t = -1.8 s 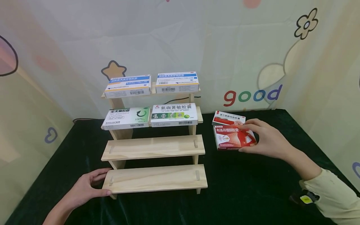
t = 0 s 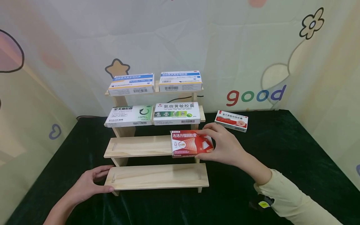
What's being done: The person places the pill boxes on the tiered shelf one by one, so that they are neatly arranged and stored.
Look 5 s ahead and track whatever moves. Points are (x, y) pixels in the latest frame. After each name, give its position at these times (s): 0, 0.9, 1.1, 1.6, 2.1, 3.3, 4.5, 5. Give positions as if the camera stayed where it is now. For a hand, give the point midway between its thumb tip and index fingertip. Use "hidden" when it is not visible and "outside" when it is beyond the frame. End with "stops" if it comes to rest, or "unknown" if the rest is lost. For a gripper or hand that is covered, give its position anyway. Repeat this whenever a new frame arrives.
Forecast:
red pill box: (192, 143) (169, 149) (165, 150) (153, 149) (142, 149) (126, 147) (123, 147) (123, 147)
right hand: (197, 143) (175, 147) (172, 147) (162, 147) (151, 146) (138, 144) (134, 143) (134, 144)

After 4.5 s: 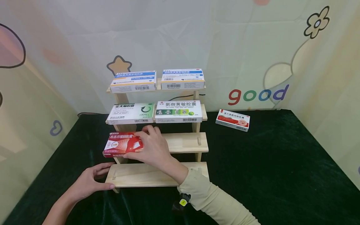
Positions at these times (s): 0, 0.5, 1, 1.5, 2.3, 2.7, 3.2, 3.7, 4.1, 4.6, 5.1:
right hand: (135, 141) (135, 142) (138, 142) (147, 141) (162, 142) (171, 142) (183, 142) (197, 140) (208, 136) (220, 129) (227, 123)

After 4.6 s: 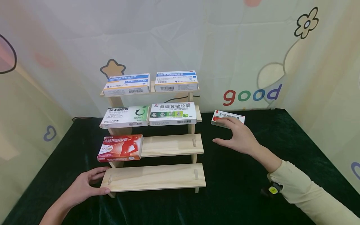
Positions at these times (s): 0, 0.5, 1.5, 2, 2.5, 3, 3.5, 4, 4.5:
right hand: (215, 130) (222, 124) (228, 120) (231, 120) (233, 122) (233, 123) (234, 123) stops

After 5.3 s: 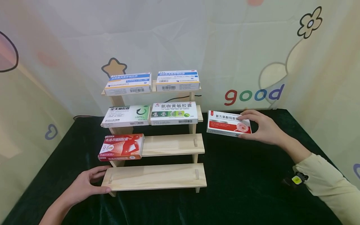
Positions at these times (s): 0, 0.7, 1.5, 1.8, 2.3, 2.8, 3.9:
white pill box with red stripe: (229, 124) (227, 133) (217, 142) (211, 142) (200, 144) (188, 145) (172, 146)
right hand: (237, 127) (236, 136) (227, 142) (221, 143) (212, 144) (200, 145) (185, 146)

